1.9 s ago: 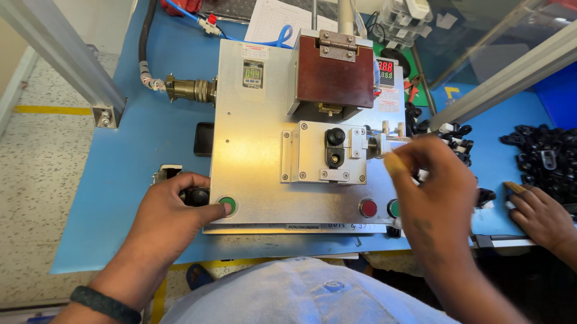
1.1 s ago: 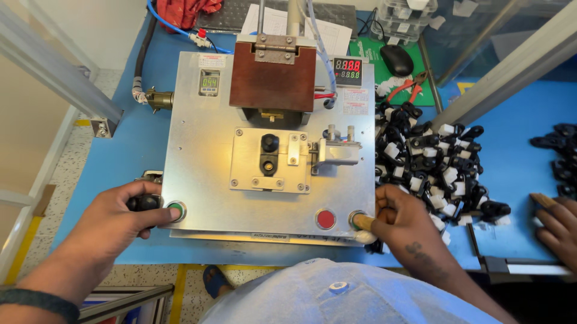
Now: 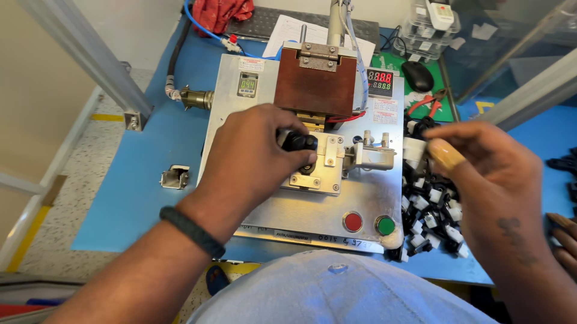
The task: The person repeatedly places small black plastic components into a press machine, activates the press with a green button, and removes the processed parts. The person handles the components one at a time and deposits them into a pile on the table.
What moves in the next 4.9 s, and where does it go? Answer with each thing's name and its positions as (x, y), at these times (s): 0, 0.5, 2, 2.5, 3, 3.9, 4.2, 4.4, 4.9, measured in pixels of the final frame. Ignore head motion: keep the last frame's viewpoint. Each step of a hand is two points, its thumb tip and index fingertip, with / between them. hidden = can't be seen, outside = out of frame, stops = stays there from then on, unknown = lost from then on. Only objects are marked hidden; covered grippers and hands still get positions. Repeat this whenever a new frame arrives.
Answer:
black plastic component: (294, 141) (154, 145) (104, 213) hidden hidden hidden hidden hidden hidden
black plastic component: (308, 153) (189, 152) (122, 206) hidden hidden hidden hidden hidden hidden
black plastic component: (417, 148) (312, 154) (312, 158) (308, 159) (341, 161) (309, 158) stops
left hand: (311, 158)/(301, 134) (188, 149)/(184, 141) (144, 208)/(129, 201) unknown
right hand: (439, 152)/(433, 137) (302, 145)/(313, 136) (367, 182)/(377, 147) (314, 146)/(314, 135) (351, 150)/(350, 139) (384, 237)/(388, 232) (384, 229)/(389, 225) (384, 222)/(388, 215) (399, 187)/(398, 174)

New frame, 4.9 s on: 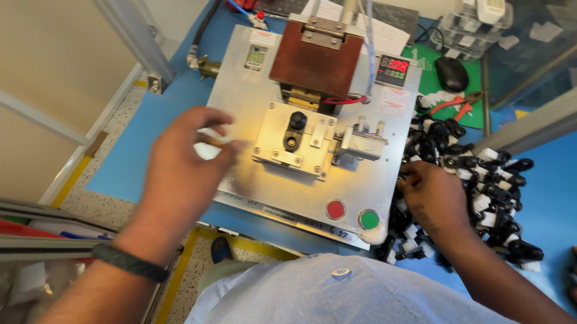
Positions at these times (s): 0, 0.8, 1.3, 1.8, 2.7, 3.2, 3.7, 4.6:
black plastic component: (295, 131) (192, 86) (155, 155) (171, 168) (171, 172) stops
black plastic component: hidden (319, 123) (343, 122) (378, 200) (318, 134) (316, 144) (303, 140) (295, 142)
left hand: (234, 150)/(223, 126) (192, 81)/(181, 69) (144, 141)/(148, 142) (188, 163)/(191, 168) (196, 178)/(197, 172) (196, 173)/(198, 171) (200, 180)/(202, 172) (206, 176)/(200, 172)
right hand: (402, 184)/(403, 171) (286, 129)/(284, 108) (309, 125)/(316, 104) (348, 213)/(353, 193) (283, 157)/(283, 131) (277, 177)/(286, 136) (287, 181)/(291, 141) (369, 221)/(381, 211)

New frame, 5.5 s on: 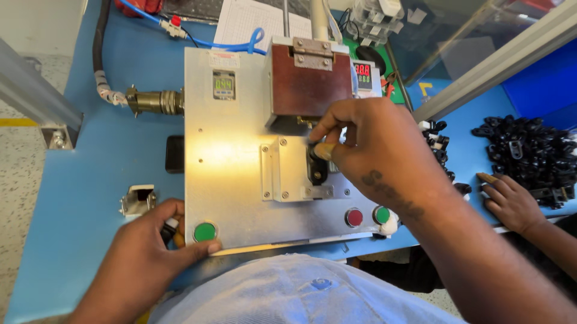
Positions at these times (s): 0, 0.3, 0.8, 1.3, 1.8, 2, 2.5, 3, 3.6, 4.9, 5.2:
black plastic component: (169, 232) (178, 229) (165, 236) (173, 231) (170, 239) (165, 232) (289, 162) (122, 213) (156, 229) (105, 258) (123, 244)
black plastic component: (317, 163) (324, 164) (315, 163) (317, 167) (317, 167) (317, 167) (314, 164) (160, 203) (169, 225) (137, 242) (153, 235)
black plastic component: hidden hidden hidden hidden hidden hidden (407, 149) (310, 164) (310, 164) (310, 164) (316, 165)
left hand: (214, 252)/(194, 227) (220, 252)/(206, 216) (214, 236)/(203, 224) (213, 228)/(205, 225) (208, 230)/(196, 227) (217, 225)/(195, 208) (326, 168)/(311, 148) (166, 193)/(162, 189) (209, 230)/(197, 224) (157, 232)/(159, 229) (176, 230)/(175, 233)
right hand: (322, 151)/(312, 137) (320, 152)/(327, 139) (329, 151)/(337, 147) (380, 210)/(375, 206) (378, 209)/(372, 207) (385, 187)/(383, 175) (422, 154)/(418, 141) (319, 159)/(309, 142) (357, 185)/(376, 152) (315, 156)/(307, 140) (315, 153)/(313, 141)

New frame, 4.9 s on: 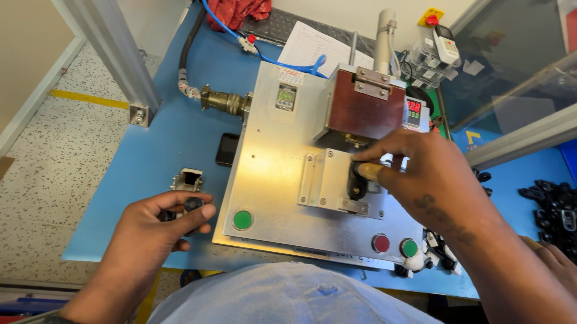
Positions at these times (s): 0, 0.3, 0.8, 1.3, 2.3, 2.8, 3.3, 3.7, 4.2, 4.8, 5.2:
black plastic component: (168, 216) (184, 209) (202, 205) (206, 202) (210, 205) (294, 183) hidden hidden hidden hidden hidden
black plastic component: (193, 211) (207, 208) (219, 207) (219, 201) (219, 203) (304, 180) hidden hidden hidden hidden hidden
black plastic component: (358, 180) (364, 182) (360, 181) (355, 180) (355, 180) (355, 180) (355, 163) (207, 205) (214, 205) (218, 209) (59, 228)
black plastic component: hidden hidden hidden hidden hidden hidden (384, 182) (360, 180) (351, 181) stops
left hand: (212, 206)/(212, 205) (228, 208)/(224, 212) (245, 221)/(240, 214) (250, 211)/(240, 207) (247, 214)/(232, 207) (332, 191)/(318, 179) (364, 155)/(354, 142) (217, 195)/(212, 191) (247, 218)/(234, 210) (251, 220)/(236, 214) (130, 232)/(116, 220)
right hand: (366, 172)/(361, 157) (366, 170)/(366, 159) (366, 171)/(369, 158) (415, 218)/(429, 211) (401, 244)/(395, 236) (411, 215)/(406, 193) (400, 181)/(398, 168) (354, 174)/(361, 161) (414, 214)/(438, 196) (404, 251)/(407, 246) (374, 187)/(373, 162)

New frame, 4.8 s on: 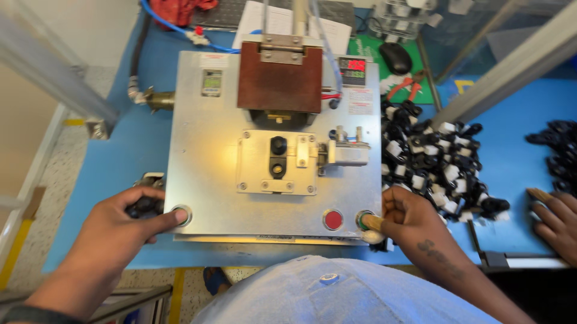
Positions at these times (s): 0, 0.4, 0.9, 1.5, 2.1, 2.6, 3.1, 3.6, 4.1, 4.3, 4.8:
black plastic component: (151, 206) outside hidden hidden hidden hidden hidden hidden hidden hidden hidden
left hand: (185, 213)/(174, 208) (46, 244)/(33, 234) outside (19, 282)/(11, 273) (122, 234)/(116, 221) (172, 214)/(164, 202) (163, 216)/(153, 209) (178, 212)/(171, 205) (166, 211)/(163, 204) (168, 211)/(162, 206) (247, 177)/(234, 145)
right hand: (363, 219)/(370, 213) (283, 154)/(282, 126) (265, 142)/(276, 132) (270, 143)/(278, 135) (304, 171)/(317, 170) (365, 210)/(369, 203) (364, 220)/(368, 210) (356, 212)/(358, 206) (352, 214)/(355, 203) (356, 217)/(357, 205) (417, 190)/(428, 177)

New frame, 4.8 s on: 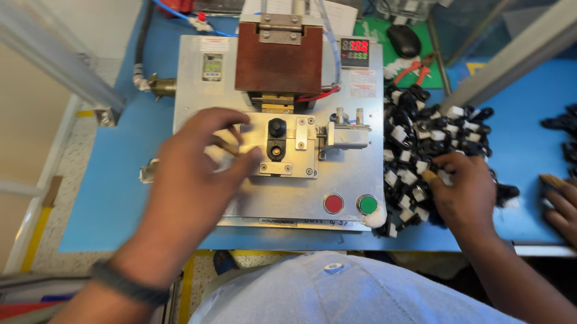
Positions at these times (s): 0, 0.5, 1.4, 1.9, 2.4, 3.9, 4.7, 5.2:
black plastic component: (276, 140) (203, 101) (155, 188) (156, 192) (161, 195) (158, 194) (157, 190) (158, 188)
left hand: (251, 156)/(238, 124) (194, 102)/(176, 89) (178, 187)/(177, 188) (188, 191)/(180, 189) (193, 208)/(178, 188) (179, 188)/(182, 187) (185, 193)/(186, 193) (186, 192)/(187, 188)
right hand: (428, 175)/(440, 162) (282, 126)/(283, 106) (348, 179)/(368, 161) (361, 200)/(371, 197) (267, 133)/(263, 113) (307, 145)/(322, 145) (361, 200)/(370, 193) (359, 198)/(371, 196)

